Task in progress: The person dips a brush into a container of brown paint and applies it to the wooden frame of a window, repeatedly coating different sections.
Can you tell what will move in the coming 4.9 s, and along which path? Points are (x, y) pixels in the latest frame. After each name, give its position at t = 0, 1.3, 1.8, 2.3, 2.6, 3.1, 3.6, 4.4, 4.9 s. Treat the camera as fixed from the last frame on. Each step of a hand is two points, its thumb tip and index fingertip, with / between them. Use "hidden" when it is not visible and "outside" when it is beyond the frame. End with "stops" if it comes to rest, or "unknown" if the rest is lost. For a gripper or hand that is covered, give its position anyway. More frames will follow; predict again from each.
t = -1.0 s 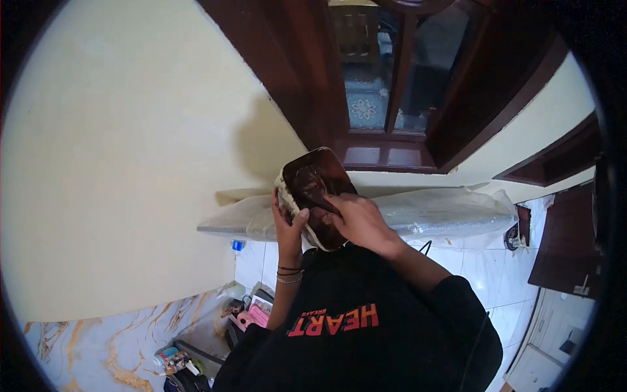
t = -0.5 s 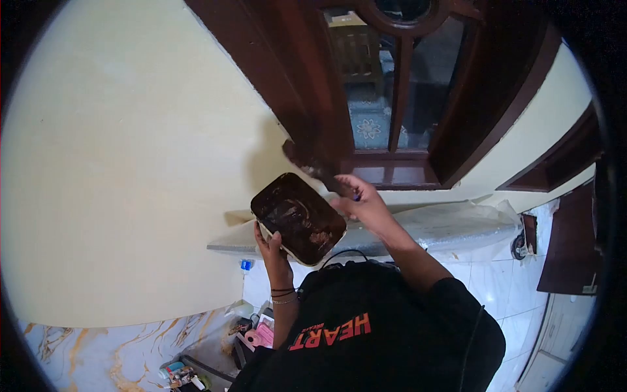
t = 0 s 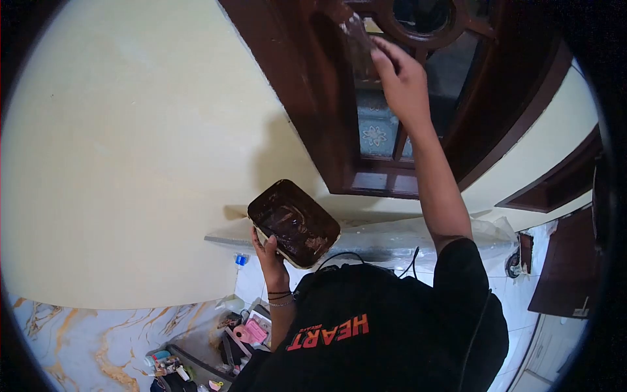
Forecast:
rectangular container of brown paint: (294, 223) (301, 214) (302, 214) (299, 223) (308, 219) (302, 218) (303, 215) (306, 220) (314, 222)
paintbrush: (360, 34) (350, 49) (346, 34) (358, 164) (352, 99) (353, 113) (359, 141) (350, 193) (315, 214)
left hand: (272, 237)/(254, 223) (279, 225)/(263, 211) (279, 225)/(264, 212) (277, 232)/(263, 219) (284, 228)/(269, 213) (278, 228)/(265, 215) (280, 226)/(265, 212) (284, 229)/(267, 216) (310, 230)/(282, 209)
right hand: (370, 53)/(367, 43) (361, 71)/(359, 65) (357, 51)/(355, 42) (361, 172)/(363, 168) (361, 118)/(360, 111) (363, 132)/(363, 124) (364, 154)/(365, 147) (366, 204)/(360, 192) (320, 218)/(318, 209)

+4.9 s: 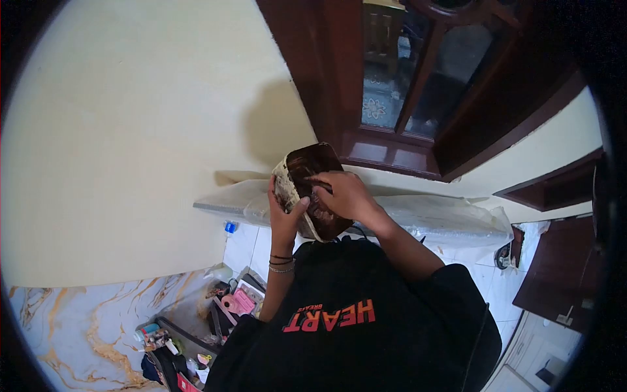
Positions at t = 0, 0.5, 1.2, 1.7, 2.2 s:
rectangular container of brown paint: (311, 190) (313, 190) (300, 194) (298, 197) (291, 200)
paintbrush: (312, 182) (330, 162) (351, 126) (357, 137) (359, 140)
left hand: (307, 198)/(277, 175) (295, 196)/(274, 178) (278, 203)/(257, 190) (275, 205)/(254, 193) (268, 208)/(248, 197)
right hand: (318, 186)/(316, 177) (345, 180)/(340, 177) (355, 138)/(351, 137) (360, 146)/(361, 145) (363, 145)/(366, 146)

